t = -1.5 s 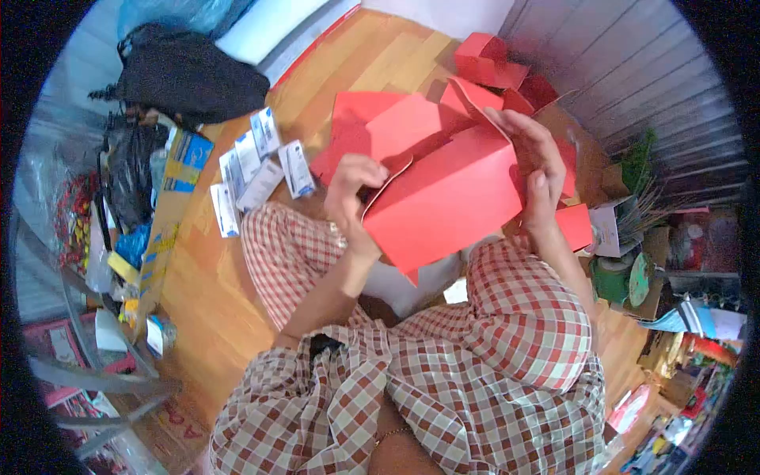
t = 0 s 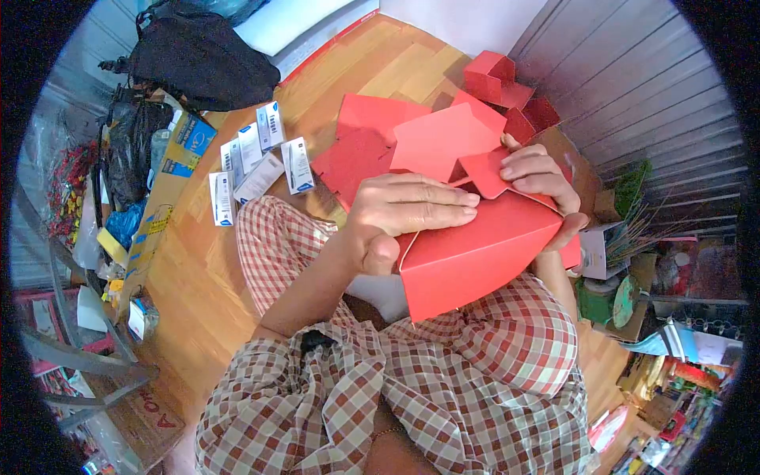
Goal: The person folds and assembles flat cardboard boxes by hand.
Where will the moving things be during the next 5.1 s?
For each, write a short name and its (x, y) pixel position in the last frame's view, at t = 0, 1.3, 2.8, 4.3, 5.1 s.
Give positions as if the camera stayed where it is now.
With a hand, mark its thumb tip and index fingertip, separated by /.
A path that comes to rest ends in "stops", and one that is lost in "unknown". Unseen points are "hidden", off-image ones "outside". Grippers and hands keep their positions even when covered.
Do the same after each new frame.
red cardboard box: (473, 232) (433, 201) (434, 147) (423, 167) (415, 162)
left hand: (383, 259)/(463, 215) (334, 133)/(399, 153) (404, 129)/(377, 132) (412, 146)/(378, 138) (414, 144)/(368, 131)
right hand: (592, 227)/(517, 186) (534, 156)/(514, 130) (462, 146)/(470, 138) (448, 169)/(453, 137) (442, 175)/(454, 130)

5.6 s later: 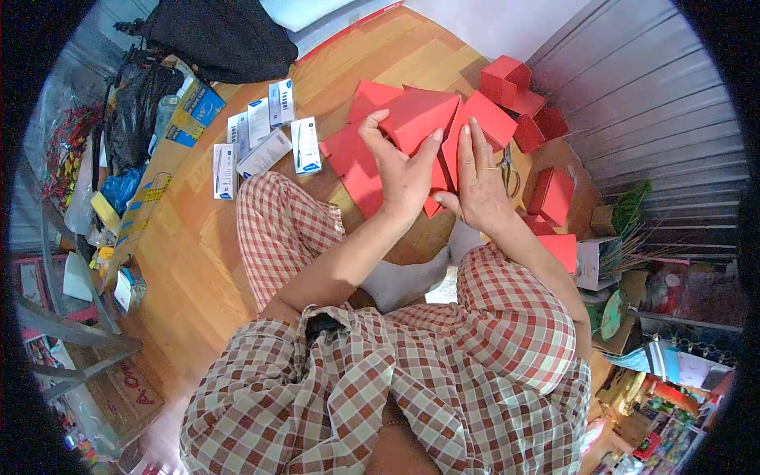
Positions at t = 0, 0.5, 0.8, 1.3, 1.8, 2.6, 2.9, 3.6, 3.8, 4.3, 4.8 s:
red cardboard box: (435, 140) (436, 139) (436, 149) (433, 153) (430, 151) (426, 154) (418, 153) (419, 149) (424, 151) (540, 156) (523, 174)
left hand: (435, 134)/(388, 114) (448, 143)/(398, 110) (447, 167)/(404, 109) (443, 166)/(407, 109) (444, 162)/(407, 107) (434, 158)/(404, 110) (408, 130)/(392, 107) (350, 128)/(378, 116) (350, 135)/(373, 126) (393, 152)/(450, 145) (296, 373)/(540, 385)
right hand: (437, 184)/(471, 125) (453, 165)/(473, 123) (455, 164)/(468, 129) (454, 165)/(475, 132) (454, 163)/(480, 132) (455, 170)/(477, 132) (453, 180)/(473, 133) (491, 154)/(495, 138) (488, 161)/(484, 149) (563, 175)/(570, 166) (538, 186)/(553, 182)

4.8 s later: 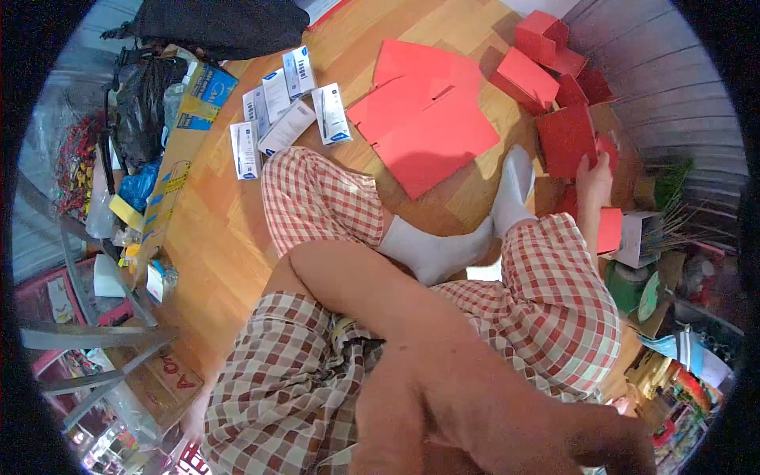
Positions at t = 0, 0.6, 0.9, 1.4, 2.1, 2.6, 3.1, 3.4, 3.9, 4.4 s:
red cardboard box: (424, 133) (424, 133) (424, 133) (422, 131) (422, 137) (413, 124) (418, 122) (403, 113) (401, 110) (434, 123)
left hand: (338, 441)/(589, 443) (542, 209)/(577, 260) (392, 141)/(387, 130) (393, 151)/(395, 149) (382, 147)/(375, 141) (360, 137)/(374, 130) (362, 135)/(374, 132) (360, 123)/(381, 133) (422, 126)/(401, 96) (443, 158)/(436, 114)
right hand: (585, 155)/(600, 151) (536, 150)/(543, 134) (508, 170)/(511, 153) (479, 136)/(491, 124) (491, 132)/(493, 128) (492, 136)/(486, 127) (490, 138)/(483, 123) (480, 144)/(469, 137) (462, 171)/(444, 150) (459, 166)/(457, 130)

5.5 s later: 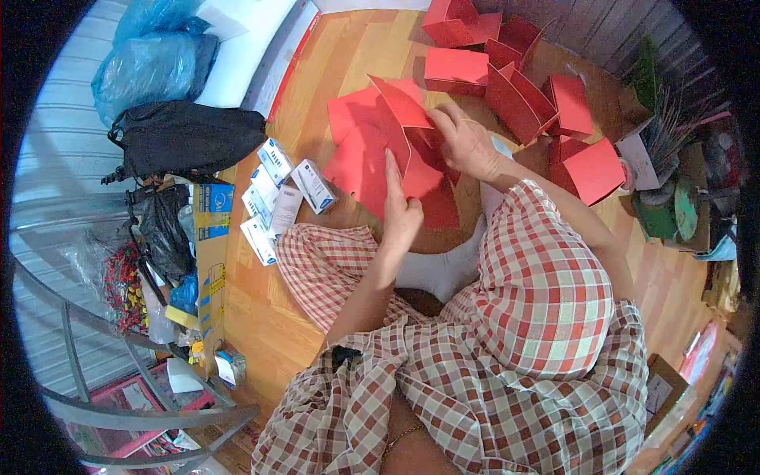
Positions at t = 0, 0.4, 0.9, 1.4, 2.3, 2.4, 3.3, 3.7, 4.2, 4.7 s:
red cardboard box: (416, 148) (416, 157) (415, 150) (406, 144) (387, 152) (394, 157) (402, 141) (405, 149) (389, 145) (371, 153)
left hand: (411, 199)/(385, 148) (401, 205)/(386, 148) (397, 206)/(378, 160) (358, 143)/(378, 126) (353, 182)/(317, 138) (359, 181)/(310, 136) (394, 223)/(342, 152) (404, 247)/(370, 177) (345, 201)/(334, 153) (321, 184)/(335, 160)
right hand: (447, 144)/(430, 113) (450, 136)/(433, 108) (447, 135)/(426, 106) (445, 137)/(413, 115) (455, 127)/(428, 84) (458, 136)/(424, 92) (485, 134)/(443, 84) (484, 145)/(441, 84) (466, 164)/(432, 89) (429, 198)/(394, 90)

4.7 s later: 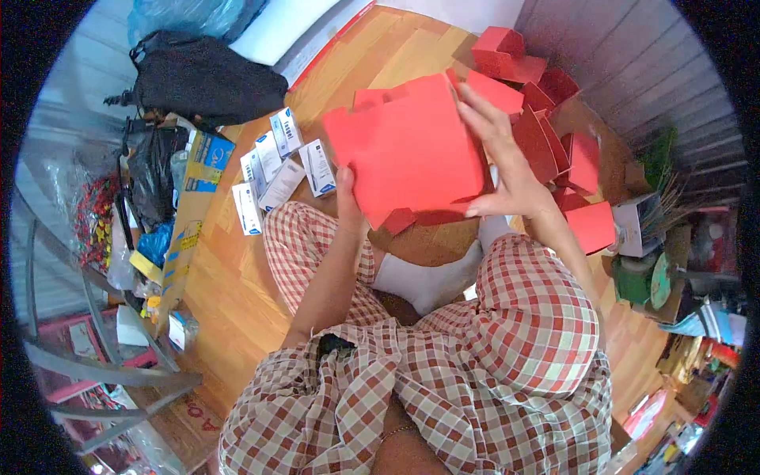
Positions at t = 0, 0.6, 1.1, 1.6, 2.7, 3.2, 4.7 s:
red cardboard box: (410, 152) (416, 154) (429, 155) (443, 158) (439, 180) (439, 189) (408, 123)
left hand: (344, 167)/(360, 149) (348, 157)/(366, 144) (364, 149)/(383, 136) (381, 151)/(397, 135) (391, 194)/(392, 145) (399, 182)/(396, 158) (396, 126)/(358, 114)
right hand: (463, 212)/(464, 103) (460, 208)/(461, 120) (488, 148)/(469, 127) (498, 135)/(481, 117) (494, 159)/(485, 128) (492, 164)/(483, 142) (441, 205)/(438, 154)

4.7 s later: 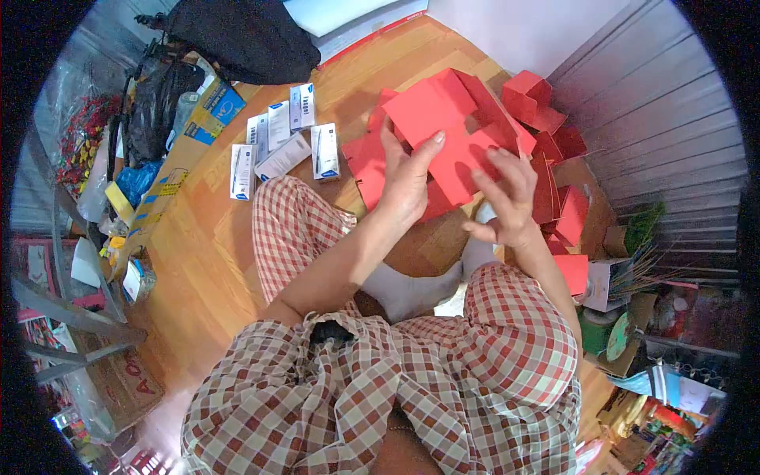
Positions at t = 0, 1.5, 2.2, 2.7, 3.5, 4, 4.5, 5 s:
red cardboard box: (454, 137) (408, 152) (422, 157) (412, 161) (395, 167) (431, 195) (438, 204) (437, 201)
left hand: (443, 135)/(401, 112) (408, 155)/(352, 103) (411, 150)/(379, 112) (402, 146)/(364, 115) (403, 157)/(346, 118) (430, 187)/(366, 129) (417, 183)/(381, 133) (445, 204)/(384, 141)
right hand: (462, 219)/(475, 173) (421, 157)/(442, 102) (467, 153)/(467, 101) (464, 183)/(446, 123) (434, 220)/(436, 115) (468, 171)/(460, 155) (472, 171)/(464, 158) (467, 151)/(462, 140)

